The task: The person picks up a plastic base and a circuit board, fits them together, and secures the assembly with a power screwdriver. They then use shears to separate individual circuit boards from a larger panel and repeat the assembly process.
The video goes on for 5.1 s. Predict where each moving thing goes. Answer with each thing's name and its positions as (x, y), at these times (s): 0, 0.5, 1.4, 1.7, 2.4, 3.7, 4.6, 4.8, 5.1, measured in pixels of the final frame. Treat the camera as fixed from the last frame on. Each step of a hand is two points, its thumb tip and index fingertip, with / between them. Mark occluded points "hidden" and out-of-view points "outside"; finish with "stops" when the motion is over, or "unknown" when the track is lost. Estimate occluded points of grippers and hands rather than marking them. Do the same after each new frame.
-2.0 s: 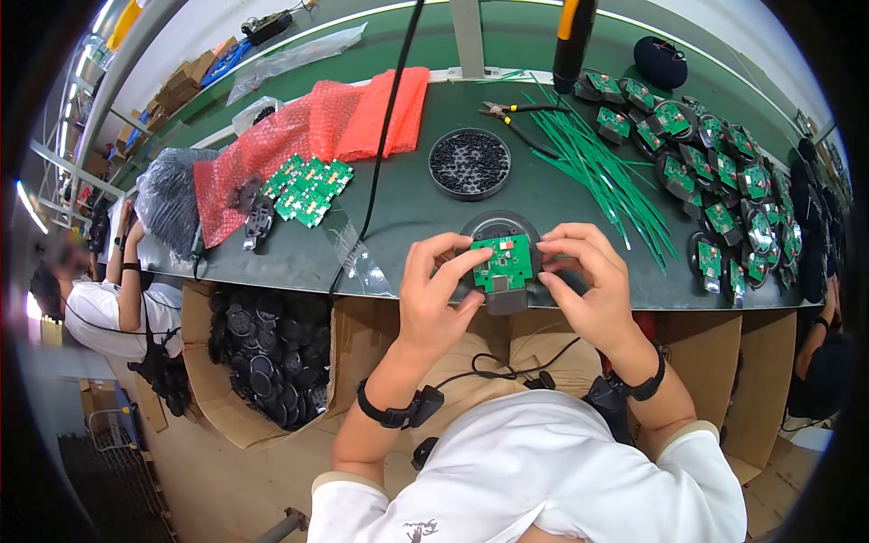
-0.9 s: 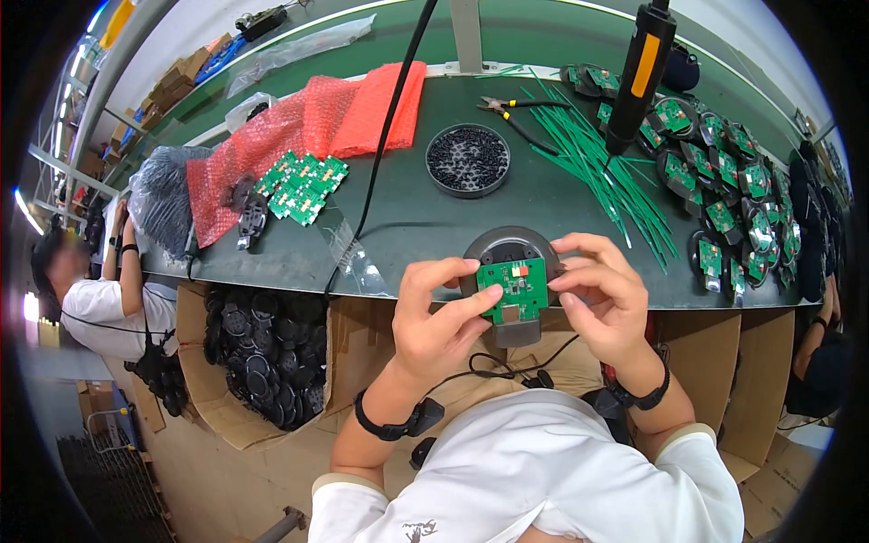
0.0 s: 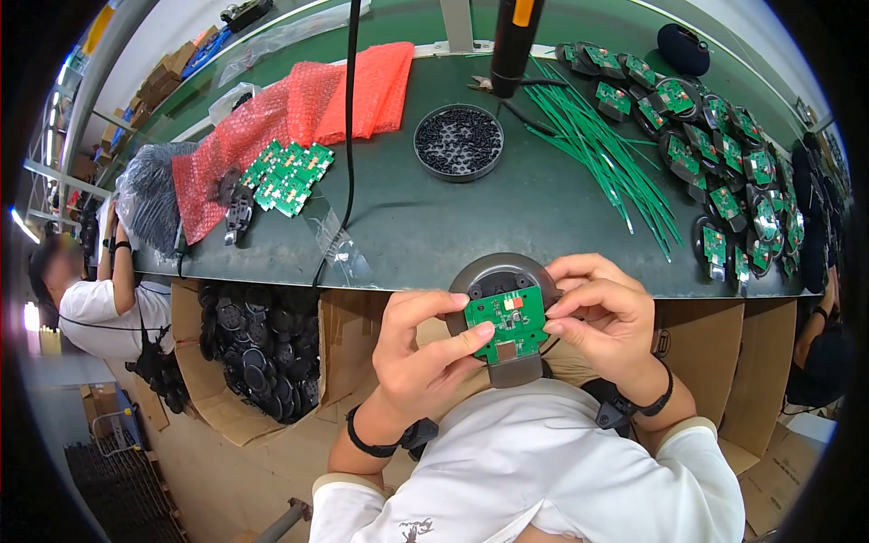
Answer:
black round base with green circuit board: (504, 316) (509, 304) (533, 306) (535, 308) (779, 224) hidden hidden hidden hidden
black round plastic base: (239, 214) (239, 214) (239, 214) (239, 214) (239, 214) (239, 214) (466, 264) (464, 264) (475, 227)
left hand: (490, 348)/(491, 330) (495, 336)/(489, 300) (517, 326)/(518, 285) (517, 328)/(520, 289) (450, 223)/(453, 195) (244, 216)/(231, 202) (432, 250)/(445, 242) (435, 247)/(447, 238) (454, 269)/(423, 231)
right hand: (542, 326)/(549, 306) (555, 319)/(555, 298) (572, 310)/(577, 299) (573, 309)/(576, 300) (801, 241)/(804, 238) (616, 246)/(615, 249) (508, 263)/(510, 237) (506, 272)/(506, 249) (501, 267)/(508, 233)

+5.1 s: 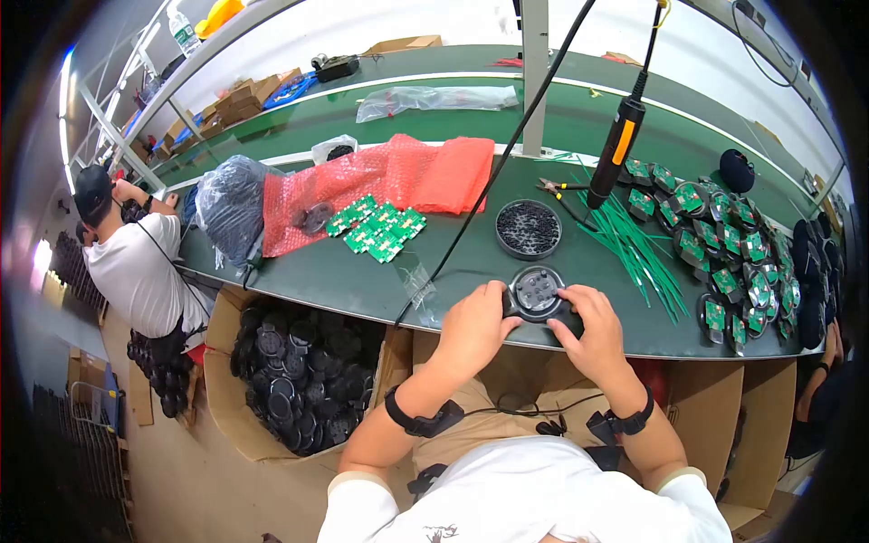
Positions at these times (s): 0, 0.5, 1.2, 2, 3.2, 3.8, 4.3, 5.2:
black round plastic base: (536, 293) (539, 303) (535, 309) (538, 310) (538, 309) (538, 309) (538, 309) (548, 314)
small green circuit board: hidden hidden (386, 234) (323, 228) (556, 338) (564, 340) (563, 363) (557, 309)
small green circuit board: hidden hidden (376, 248) (316, 247) (467, 327) (377, 256) stops
green circuit board panel: (386, 232) (386, 232) (404, 234) (352, 240) (350, 248) stops
left hand: (519, 322)/(500, 291) (524, 329)/(504, 306) (376, 251)/(364, 250) (318, 249)/(308, 244) (478, 338)/(475, 315) (420, 270)/(412, 256) (563, 392)/(562, 351) (553, 350)/(541, 284)
right hand: (555, 322)/(563, 297) (564, 311)/(562, 289) (556, 308)/(551, 300) (543, 329)/(537, 321) (549, 338)/(547, 329) (575, 344)/(571, 331) (571, 358)/(574, 334) (569, 305)/(564, 291)

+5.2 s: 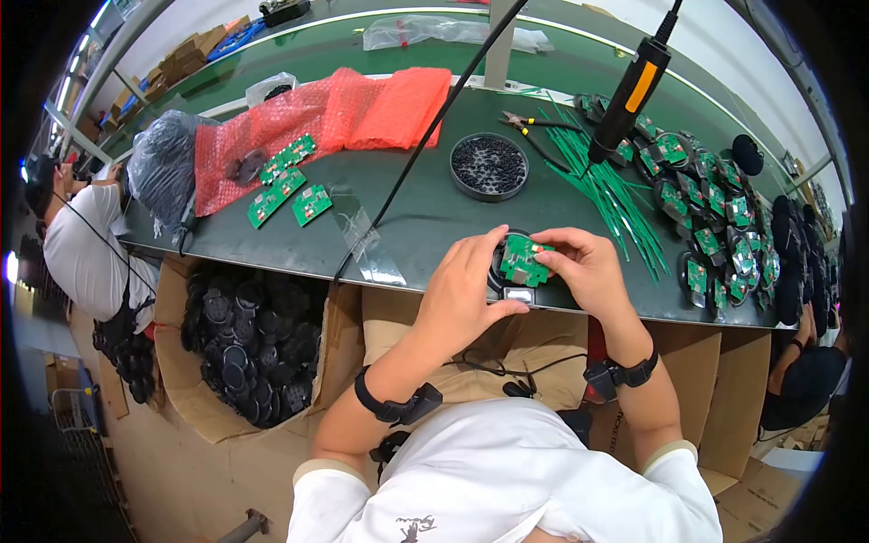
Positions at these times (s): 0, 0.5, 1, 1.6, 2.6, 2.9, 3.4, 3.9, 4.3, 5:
black round plastic base: (515, 266) (515, 267) (516, 259) (527, 258) (531, 260) (529, 261) (528, 261) (524, 274) (521, 266) (521, 266)
small green circuit board: (524, 259) (517, 267) (516, 244) (528, 240) (532, 243) (530, 243) (528, 243) (525, 268) stops
left hand: (521, 309)/(506, 231) (515, 315)/(513, 254) (506, 269)/(508, 245) (525, 266)/(522, 237) (530, 267)/(522, 239) (529, 268)/(523, 241) (526, 270)/(520, 244) (517, 296)/(518, 268) (520, 314)/(520, 273) (519, 316)/(515, 276)
right hand: (539, 255)/(533, 239) (533, 269)/(526, 247) (536, 275)/(528, 248) (535, 269)/(538, 239) (538, 272)/(542, 242) (539, 272)/(540, 243) (540, 270)/(539, 243) (544, 301)/(540, 267) (537, 315)/(537, 267) (546, 261)/(552, 253)

